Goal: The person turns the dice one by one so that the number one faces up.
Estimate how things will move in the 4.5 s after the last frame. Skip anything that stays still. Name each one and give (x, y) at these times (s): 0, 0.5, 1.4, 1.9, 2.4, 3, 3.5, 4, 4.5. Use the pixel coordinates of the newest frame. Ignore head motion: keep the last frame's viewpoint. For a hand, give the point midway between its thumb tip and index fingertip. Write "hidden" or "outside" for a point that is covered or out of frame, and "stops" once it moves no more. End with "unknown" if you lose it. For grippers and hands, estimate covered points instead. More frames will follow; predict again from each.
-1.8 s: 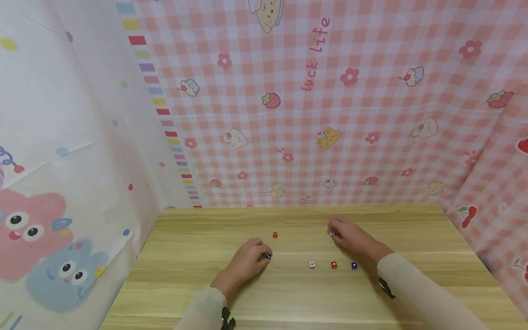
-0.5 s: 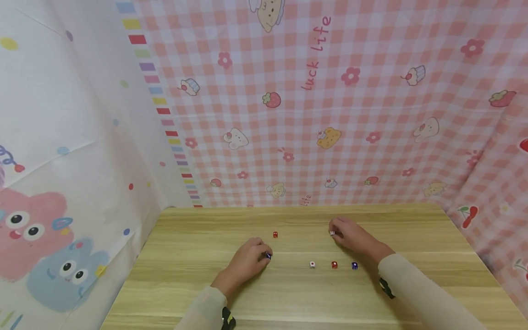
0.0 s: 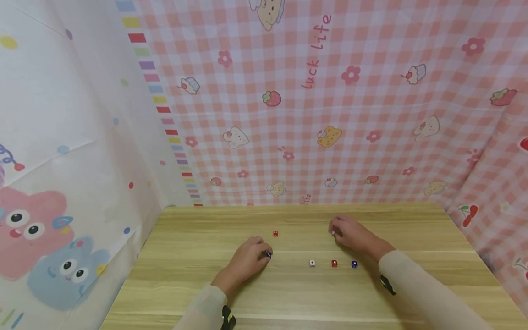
white die: (333, 232) (335, 233) (335, 233) (335, 233) (335, 232) (336, 233) (337, 232) (346, 235) (363, 250)
right hand: (328, 231) (328, 232) (328, 232) (329, 231) (330, 232) (330, 232) (330, 232) (338, 234) (355, 248)

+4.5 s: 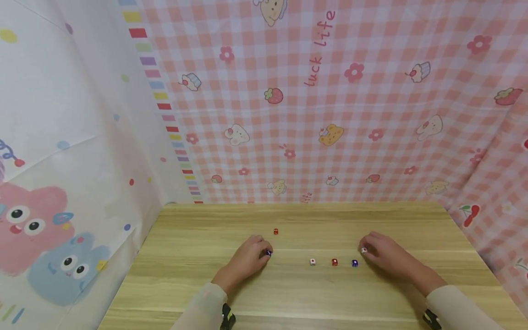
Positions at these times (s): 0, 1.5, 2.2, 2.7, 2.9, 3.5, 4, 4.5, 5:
white die: (364, 249) (370, 262) stops
right hand: (355, 247) (360, 258) stops

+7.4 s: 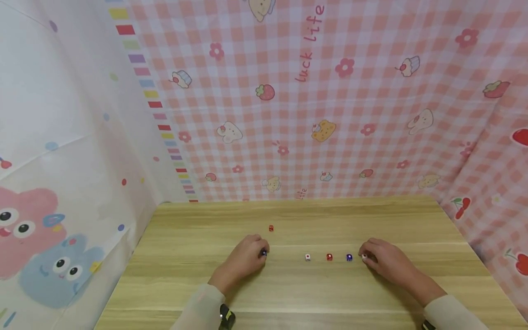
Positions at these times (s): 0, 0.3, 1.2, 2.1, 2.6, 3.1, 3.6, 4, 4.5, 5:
blue die: (264, 252) (273, 254) (291, 257) stops
left hand: (265, 250) (274, 251) (291, 255) (284, 247) (271, 226) stops

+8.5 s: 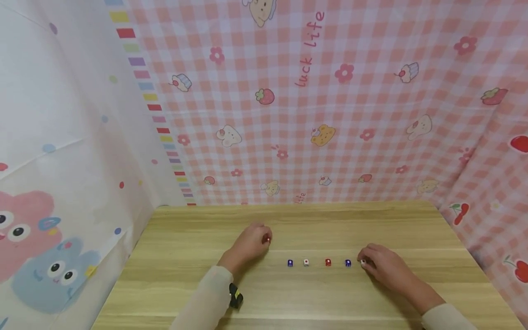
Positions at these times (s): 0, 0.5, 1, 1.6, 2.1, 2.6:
red die: (268, 240) (274, 251) (275, 263) stops
left hand: (268, 239) (272, 249) (274, 260) stops

